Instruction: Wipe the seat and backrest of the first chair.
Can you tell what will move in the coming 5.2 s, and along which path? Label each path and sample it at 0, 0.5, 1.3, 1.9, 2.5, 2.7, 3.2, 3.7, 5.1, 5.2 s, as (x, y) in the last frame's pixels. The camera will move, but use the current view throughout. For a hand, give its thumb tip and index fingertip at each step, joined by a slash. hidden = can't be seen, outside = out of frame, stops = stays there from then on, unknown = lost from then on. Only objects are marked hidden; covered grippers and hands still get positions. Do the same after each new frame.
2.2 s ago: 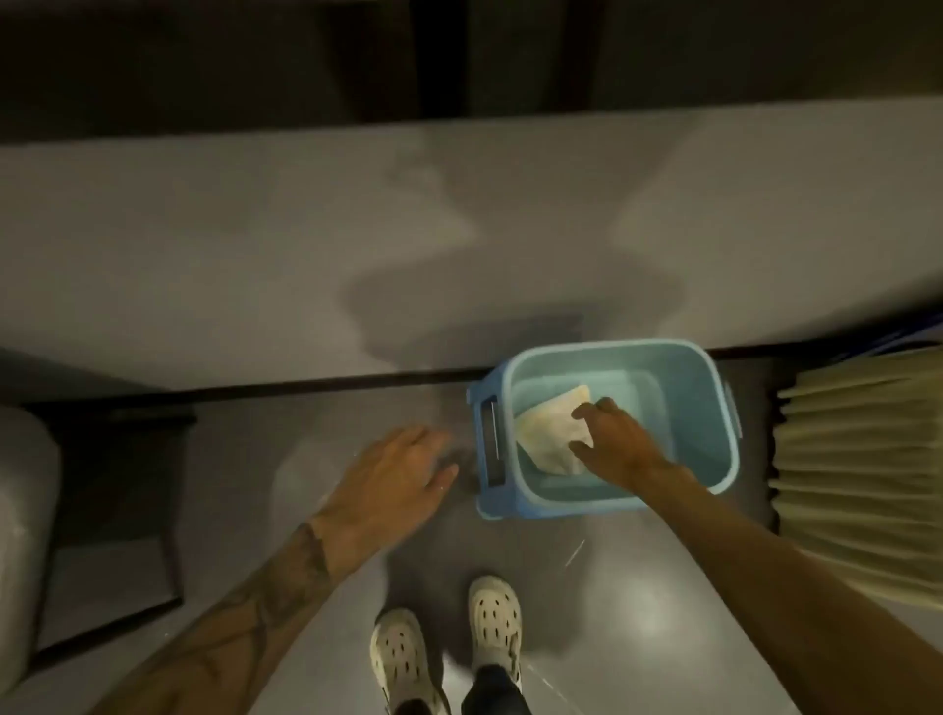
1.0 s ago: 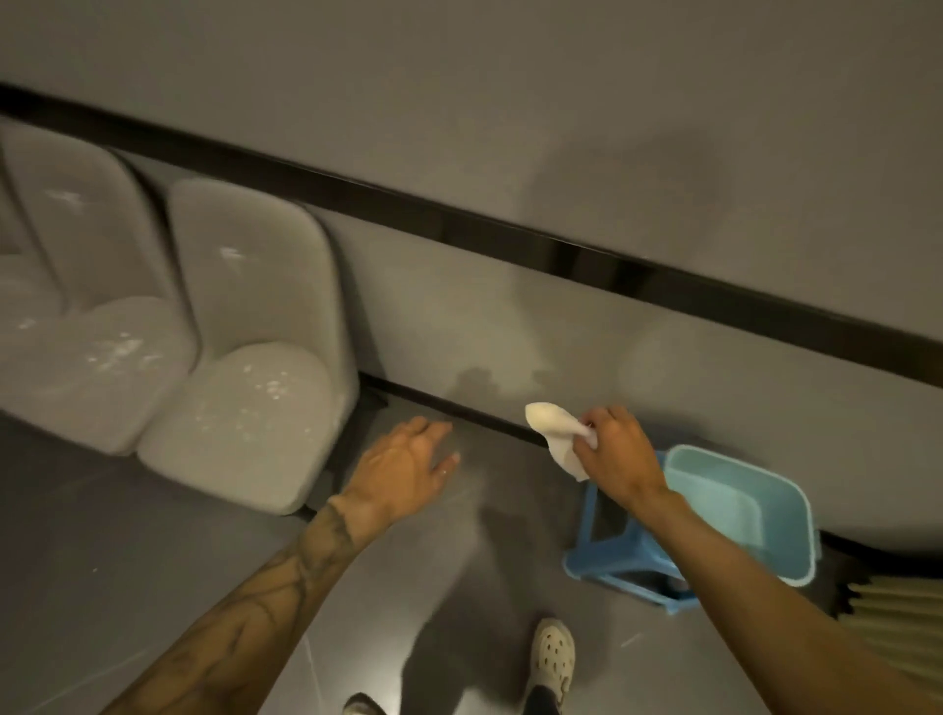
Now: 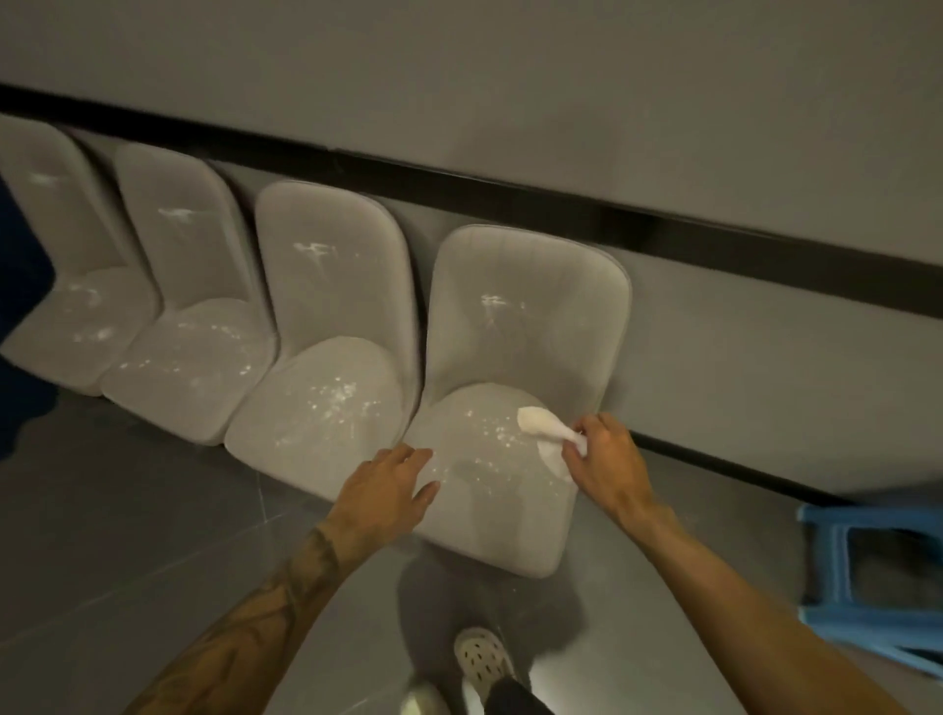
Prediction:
white cloth: (553, 435) (537, 438) (517, 460) (519, 457) (535, 439) (509, 445) (526, 420) (498, 413) (491, 404) (478, 400)
left hand: (435, 478)/(428, 443) (415, 445)/(422, 423) (438, 430)/(436, 425) (448, 419)/(441, 418) (445, 417)/(440, 415) (443, 418)/(438, 418) (419, 442)/(426, 420) stops
right hand: (570, 443)/(575, 437) (542, 447)/(553, 441) (515, 468)/(531, 463) (519, 462)/(531, 464) (536, 440)/(547, 441) (509, 448)/(518, 447) (529, 423)/(541, 424) (497, 416)/(507, 416) (491, 407)/(504, 405) (474, 404)/(488, 403)

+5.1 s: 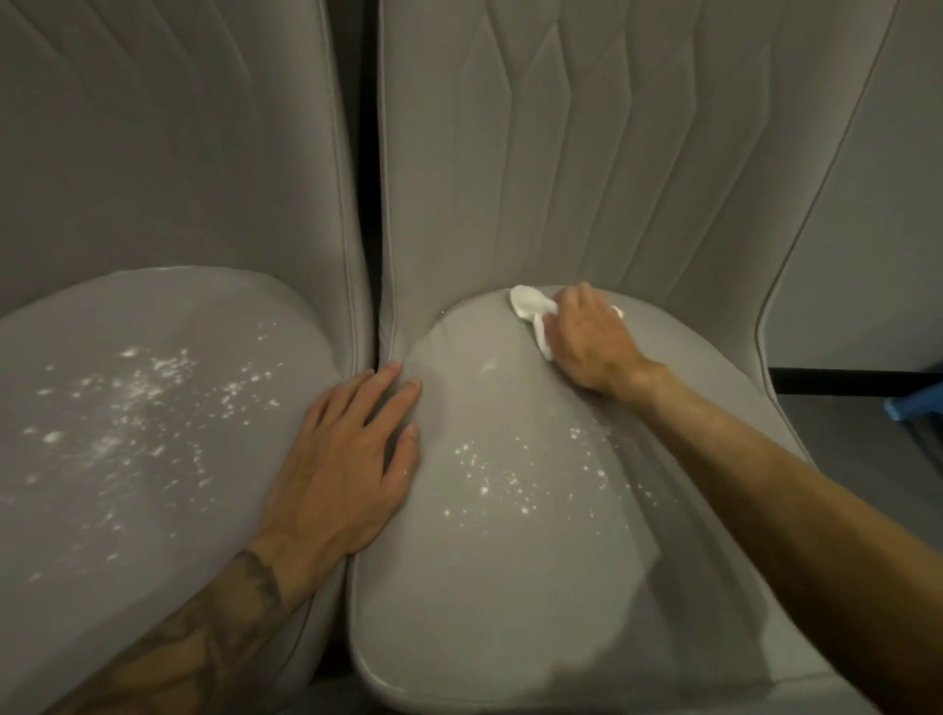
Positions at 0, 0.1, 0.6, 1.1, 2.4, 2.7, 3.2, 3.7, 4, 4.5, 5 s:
white cloth: (538, 313) (512, 308) (433, 369) (562, 342) (688, 396) (736, 391) (538, 408) (493, 411) (425, 421) (436, 415) (411, 426)
left hand: (405, 429)/(405, 385) (405, 427)/(405, 383) (401, 431)/(404, 385) (402, 430)/(405, 386) (407, 430)/(409, 385) (410, 431)/(411, 384) (404, 431)/(401, 389) (376, 480)/(377, 438) (368, 478)/(375, 438) (359, 478)/(364, 449) (351, 496)/(349, 452)
right hand: (547, 313)/(566, 309) (511, 314)/(532, 313) (447, 379)/(458, 373) (575, 346)/(592, 337) (694, 412)/(707, 409) (751, 398)/(765, 399) (542, 421)/(567, 416) (508, 416)/(523, 404) (435, 435)/(457, 422) (451, 418)/(464, 405) (417, 432)/(435, 414)

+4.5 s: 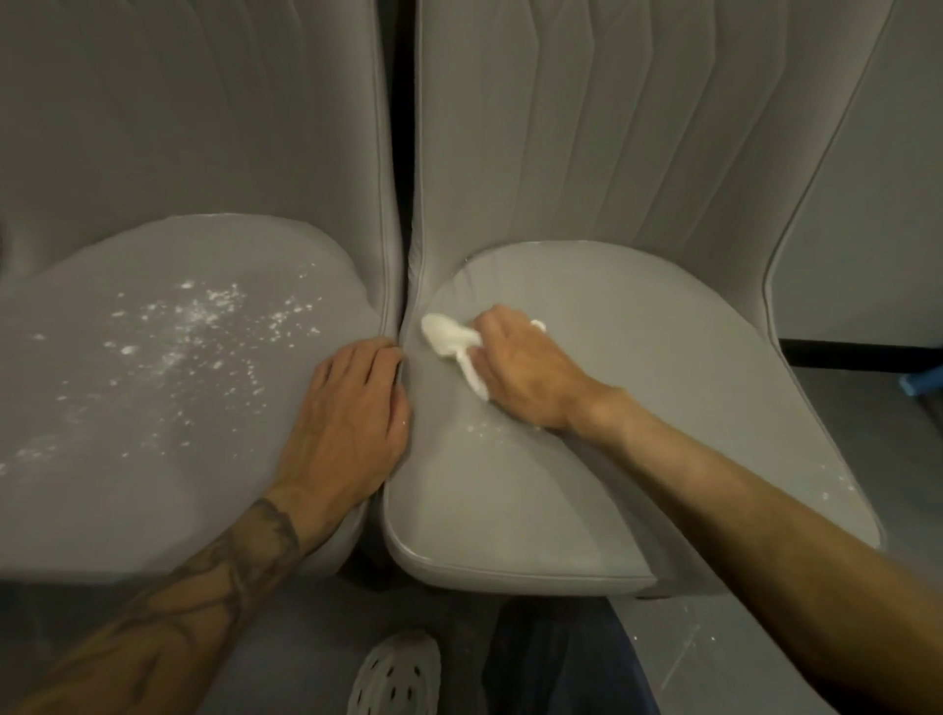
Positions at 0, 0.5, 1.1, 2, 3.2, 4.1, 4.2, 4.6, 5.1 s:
white cloth: (458, 343) (435, 349) (423, 475) (626, 368) (792, 411) (588, 489) (564, 497) (395, 490) (418, 413)
left hand: (389, 393)/(393, 372) (382, 407)/(380, 372) (381, 412)/(379, 381) (392, 420)/(394, 378) (460, 418)/(445, 385) (466, 423)/(450, 393) (466, 422)/(451, 396) (356, 451)/(366, 415) (368, 401)/(371, 395)
right hand: (471, 345)/(483, 337) (441, 353)/(457, 341) (439, 484)/(455, 485) (636, 376)/(652, 385) (809, 418)/(808, 419) (602, 515)/(605, 518) (585, 511)/(588, 511) (379, 526)/(394, 516) (435, 416)/(446, 419)

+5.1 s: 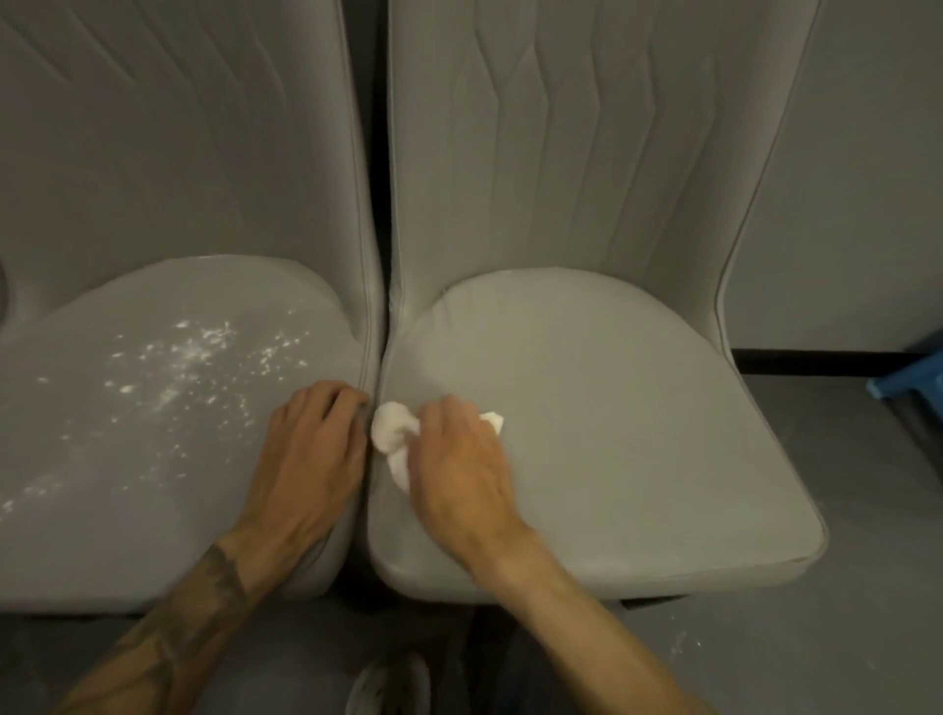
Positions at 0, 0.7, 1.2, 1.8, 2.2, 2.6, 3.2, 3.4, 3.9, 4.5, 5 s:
white cloth: (401, 433) (576, 264) (573, 270) (531, 259) (497, 263) (459, 275) (427, 303) (433, 304) (480, 242) (653, 32) outside
left hand: (355, 425)/(358, 418) (412, 355)/(414, 343) (414, 355)/(414, 341) (411, 358)/(415, 343) (410, 359)/(416, 343) (409, 360)/(415, 344) (398, 348)/(401, 346) (383, 344)/(392, 343) (409, 307)/(403, 286) (437, 49)/(414, 21) (434, 47)/(415, 22)
right hand: (417, 436)/(427, 439) (575, 272)/(577, 271) (588, 276)/(589, 277) (538, 275)/(530, 272) (505, 266)/(502, 273) (467, 288)/(452, 293) (429, 321)/(425, 309) (450, 310)/(441, 306) (494, 246)/(485, 254) (647, 65)/(655, 24) outside

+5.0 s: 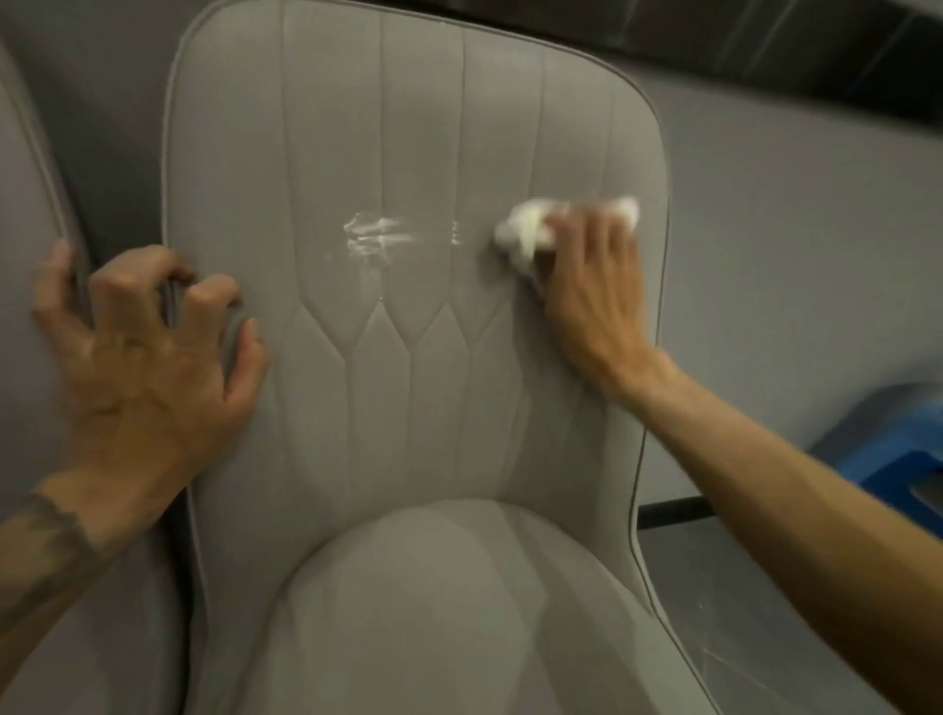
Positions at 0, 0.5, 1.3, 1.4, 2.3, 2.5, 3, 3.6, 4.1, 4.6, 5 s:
white cloth: (542, 229) (550, 162) (498, 217) (524, 114) (499, 256) (460, 450) (464, 376) (441, 205) (382, 278) (436, 125) (413, 114)
left hand: (240, 317)/(211, 288) (244, 314)/(213, 277) (246, 319)/(215, 293) (244, 316)/(213, 290) (244, 362)/(211, 299) stops
right hand: (541, 247)/(555, 224) (545, 175)/(565, 162) (490, 237)/(510, 213) (530, 126)/(546, 124) (497, 268)/(513, 254) (473, 456)/(458, 433) (470, 376)/(480, 364) (439, 225)/(459, 217) (391, 284)/(408, 271) (450, 149)/(463, 147) (427, 145)/(437, 142)

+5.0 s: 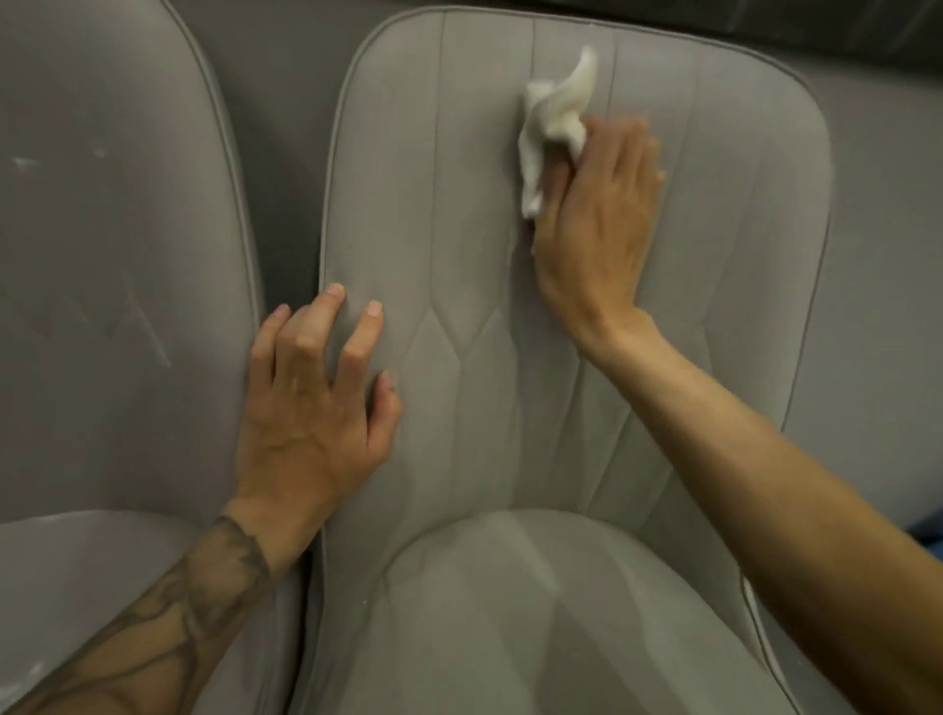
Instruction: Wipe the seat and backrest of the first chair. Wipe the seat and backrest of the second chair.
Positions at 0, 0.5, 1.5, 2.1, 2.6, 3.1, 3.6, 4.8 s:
white cloth: (556, 121) (470, 168) (462, 153) (418, 276) (404, 430) (365, 542) (313, 636) outside
left hand: (374, 365)/(354, 301) (372, 367)/(352, 301) (374, 366)/(355, 300) (354, 369)/(349, 307) (346, 370)/(352, 309) (310, 544)/(331, 474) outside/(214, 685) outside
right hand: (568, 152)/(575, 149) (474, 198)/(484, 197) (475, 171)/(484, 165) (431, 289)/(440, 275) (409, 425)/(410, 414) (367, 537)/(369, 525) (327, 640)/(344, 647) outside

